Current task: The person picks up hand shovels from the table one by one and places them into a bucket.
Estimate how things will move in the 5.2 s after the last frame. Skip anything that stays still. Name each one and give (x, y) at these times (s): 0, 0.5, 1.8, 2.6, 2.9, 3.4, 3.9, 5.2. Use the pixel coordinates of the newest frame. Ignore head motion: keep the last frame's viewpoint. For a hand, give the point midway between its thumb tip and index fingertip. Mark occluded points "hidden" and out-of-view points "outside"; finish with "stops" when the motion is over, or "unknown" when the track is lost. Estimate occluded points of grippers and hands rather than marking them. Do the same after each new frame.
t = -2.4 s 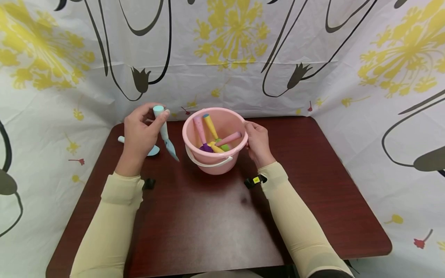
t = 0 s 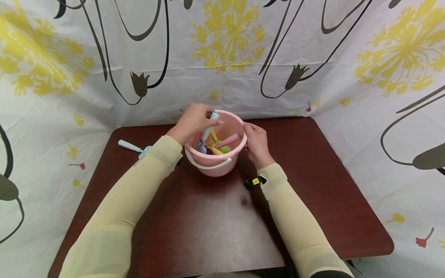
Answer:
left hand: (221, 122) (221, 131) (222, 124) (171, 117) (149, 124) (135, 139) (132, 147) (134, 154)

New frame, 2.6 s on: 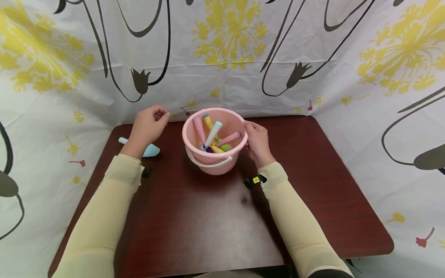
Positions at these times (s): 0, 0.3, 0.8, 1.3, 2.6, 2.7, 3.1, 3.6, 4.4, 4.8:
light blue hand shovel: (142, 148) (142, 148) (142, 148) (140, 147) (142, 146) (141, 146) (141, 145) (142, 142) (146, 140) (149, 139)
left hand: (172, 115) (150, 122) (135, 136) (132, 144) (135, 152) (135, 151) (136, 149) (138, 145) (143, 139) (142, 136)

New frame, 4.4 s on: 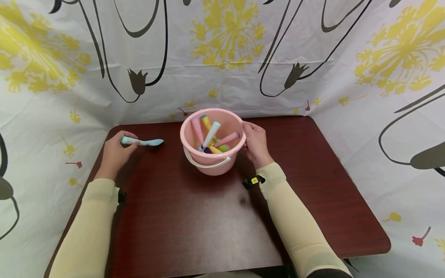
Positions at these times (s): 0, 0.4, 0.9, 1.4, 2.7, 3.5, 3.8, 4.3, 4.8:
light blue hand shovel: (143, 143) (144, 142) (145, 142) (147, 143) (154, 137) (175, 124) (187, 124) (204, 128) (217, 131)
left hand: (140, 140) (139, 137) (140, 132) (143, 131) (154, 113) (171, 97) (182, 98) (202, 105) (214, 115)

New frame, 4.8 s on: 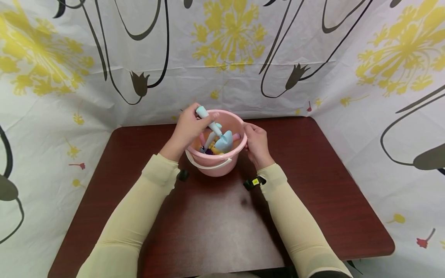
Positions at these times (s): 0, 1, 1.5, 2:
light blue hand shovel: (218, 132) (222, 143) (220, 146) (219, 146)
left hand: (215, 117) (224, 134) (221, 136) (217, 133)

